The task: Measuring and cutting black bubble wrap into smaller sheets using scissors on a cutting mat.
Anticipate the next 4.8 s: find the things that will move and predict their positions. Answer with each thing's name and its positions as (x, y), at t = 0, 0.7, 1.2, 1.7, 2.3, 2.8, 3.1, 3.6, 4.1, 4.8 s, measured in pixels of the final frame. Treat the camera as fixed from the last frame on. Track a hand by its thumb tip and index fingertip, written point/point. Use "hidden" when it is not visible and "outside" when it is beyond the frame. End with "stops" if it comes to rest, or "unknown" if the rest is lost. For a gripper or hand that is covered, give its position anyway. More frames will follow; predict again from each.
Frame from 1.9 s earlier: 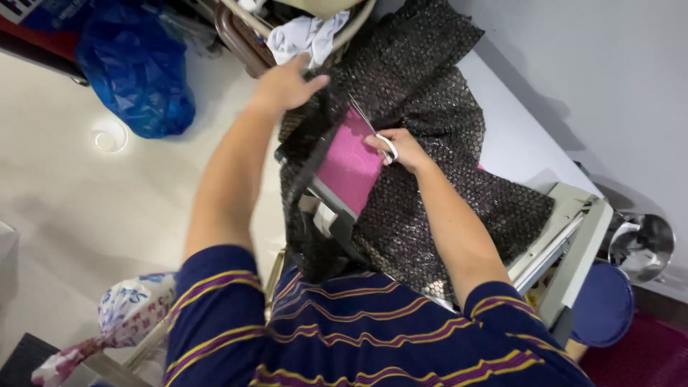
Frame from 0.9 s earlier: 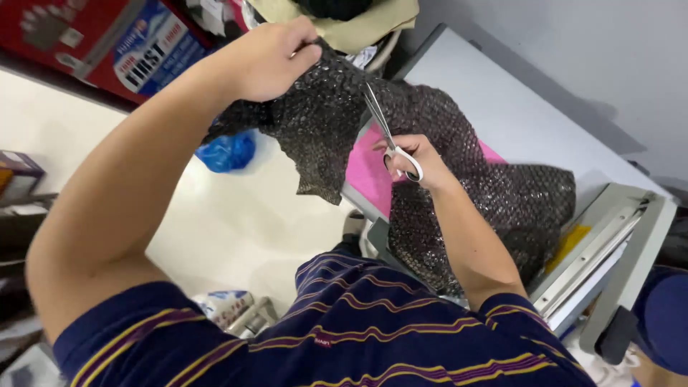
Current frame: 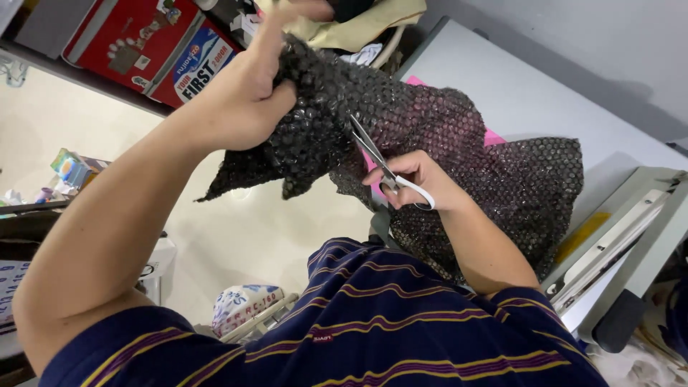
white-handled scissors: (388, 172) (411, 181) (404, 178) (389, 169) (382, 169) (385, 174) (385, 172) (395, 173) (398, 178) (389, 175)
large black bubble wrap sheet: (441, 151) (457, 147) (466, 154) (458, 157) (449, 161) (446, 167) (446, 167) (437, 162) (441, 163) (440, 167)
left hand: (286, 82)/(327, 17) (360, 126)/(369, 62) (360, 143)/(379, 69) (350, 151)/(367, 61) (344, 157)/(364, 63) (348, 156)/(376, 82) (355, 161)/(375, 78) (345, 136)/(354, 64) (340, 137)/(365, 81) (337, 151)/(377, 99)
right hand: (402, 199)/(366, 183) (424, 213)/(389, 190) (397, 210)/(376, 180) (373, 205)/(369, 180) (374, 210)/(367, 184) (381, 218)/(367, 183) (381, 217)/(367, 181) (385, 212)/(376, 183) (394, 219)/(379, 187) (386, 218)/(371, 184)

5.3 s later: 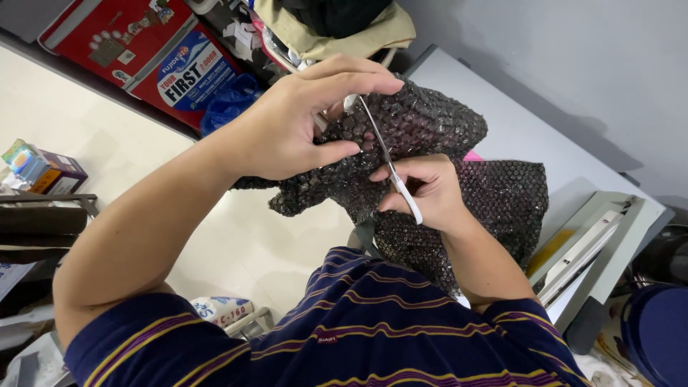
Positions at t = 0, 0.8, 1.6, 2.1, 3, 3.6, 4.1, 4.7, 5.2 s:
white-handled scissors: (391, 170) (398, 171) (492, 147) (491, 149) (404, 158) (473, 191) (543, 226) (488, 186) (663, 291)
large black bubble wrap sheet: (446, 154) (455, 162) (418, 177) (456, 178) (454, 207) (447, 203) (447, 216) (468, 236) (552, 223)
long black bubble wrap strip: hidden hidden hidden hidden hidden hidden hidden (400, 153) (398, 125)
left hand: (355, 143)/(395, 89) (361, 166)/(400, 116) (408, 118)/(443, 84) unknown
right hand: (379, 210)/(375, 181) (390, 211)/(379, 182) (461, 145)/(481, 138) (481, 146)/(521, 129) (368, 168)/(417, 150) (447, 177)/(481, 182) (518, 204)/(533, 216) (456, 176)/(488, 187) outside

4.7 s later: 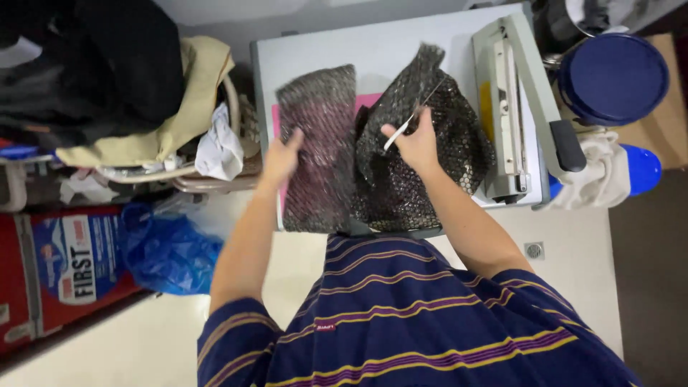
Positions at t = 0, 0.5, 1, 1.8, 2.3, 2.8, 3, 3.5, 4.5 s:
white-handled scissors: (414, 115) (604, 77) (562, 45) outside (433, 128) (408, 149) (404, 146) (463, 154) (463, 160)
large black bubble wrap sheet: (425, 151) (473, 89) (545, 94) outside outside outside outside (92, 23) (92, 23)
long black bubble wrap strip: (319, 148) (295, 129) (303, 131) (303, 131) (303, 131) (303, 131) (303, 131) (303, 131) (302, 144)
left hand: (304, 129)/(286, 130) (261, 42)/(260, 44) (352, 98)/(314, 59) (315, 154)/(282, 101) (139, 107)/(106, 58) outside (106, 154)/(102, 123) (282, 207)/(257, 206) (291, 212)/(276, 219)
right hand: (381, 128)/(409, 110) (633, 62)/(637, 50) outside outside (409, 152)/(418, 131) (407, 169)/(423, 157) (401, 166)/(416, 153) (468, 170)/(478, 159) (334, 229)/(345, 233)

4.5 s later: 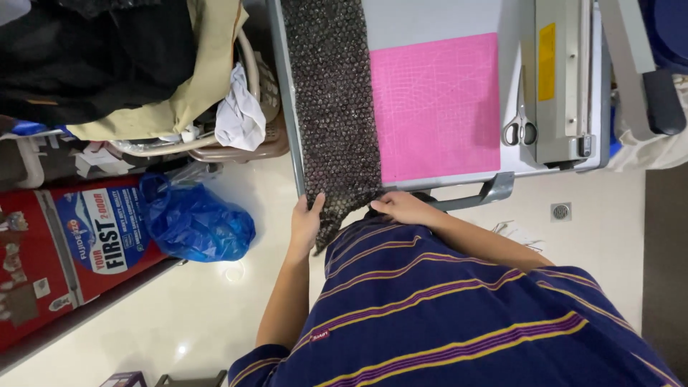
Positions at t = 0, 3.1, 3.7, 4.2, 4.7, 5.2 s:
long black bubble wrap strip: (335, 108) (492, 53) (404, 74) (372, 91) (361, 109) (322, 93)
small black bubble wrap sheet: hidden hidden hidden (170, 160) (262, 189) (279, 207)
right hand: (370, 201)/(379, 203) outside (455, 26)/outside (385, 51)/(400, 53) (351, 99)/(363, 106) (307, 119)/(340, 100)

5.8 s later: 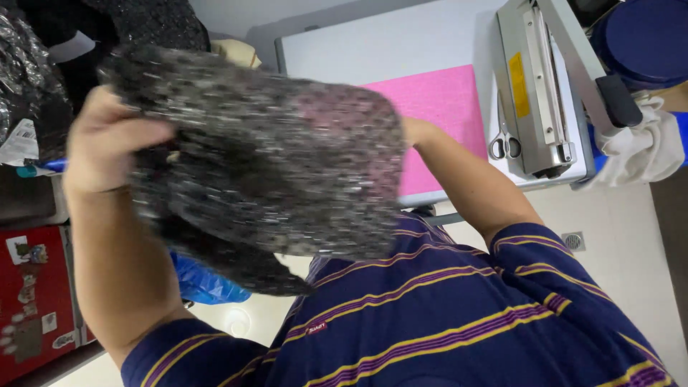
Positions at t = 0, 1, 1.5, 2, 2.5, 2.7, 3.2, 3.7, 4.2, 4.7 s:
long black bubble wrap strip: (312, 161) (347, 123) (377, 120) (404, 131) (385, 130) stops
small black bubble wrap sheet: (220, 253) (283, 164) (287, 151) (323, 120) (317, 123) (314, 124) (327, 144) (330, 147) (305, 129) (305, 129)
small black bubble wrap sheet: hidden hidden hidden (278, 203) (261, 213) (280, 209) (291, 207) (265, 229) (309, 170) (415, 92)
left hand: (170, 129)/(182, 116) (256, 126)/(247, 129) (256, 128)/(252, 124) (278, 151)/(267, 143) (312, 182)/(292, 155) (308, 179)/(282, 160) (288, 190)/(283, 183) (271, 230)/(260, 225) (272, 155)/(261, 137) (319, 177)/(313, 155)
right hand: (377, 139)/(362, 111) (452, 131)/(444, 126) (455, 104)/(449, 105) (420, 115)/(428, 96) (349, 113)/(365, 99) (343, 110)/(351, 107) (369, 141)/(381, 143) (372, 155)/(383, 154) (351, 177)/(340, 156) (430, 98)/(432, 101)

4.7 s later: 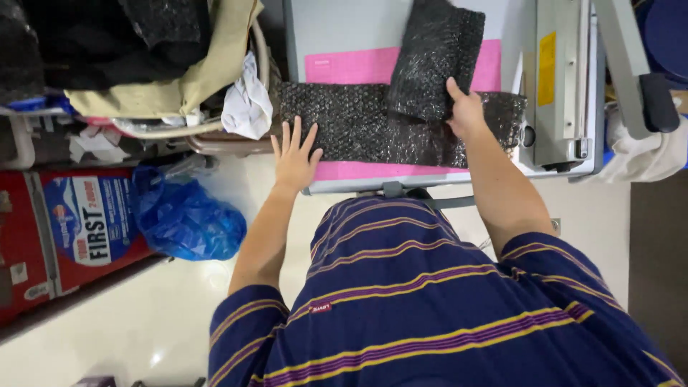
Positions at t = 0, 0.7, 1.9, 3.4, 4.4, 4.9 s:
long black bubble wrap strip: (409, 134) (409, 134) (409, 134) (397, 121) (370, 124) (406, 115)
small black bubble wrap sheet: (335, 120) (335, 120) hidden (304, 131) (307, 136) (305, 165)
small black bubble wrap sheet: (435, 62) (433, 80) (328, 126) (403, 117) (425, 113) (314, 124)
left hand: (320, 147)/(316, 122) (312, 123)/(273, 121) (282, 135)/(279, 141) (273, 133)/(271, 140) (260, 145)/(263, 139) (257, 153)/(250, 137)
right hand: (452, 72)/(451, 74) (461, 70)/(449, 67) (374, 97)/(378, 76) (443, 109)/(450, 107) (465, 91)/(459, 93) (345, 103)/(348, 97)

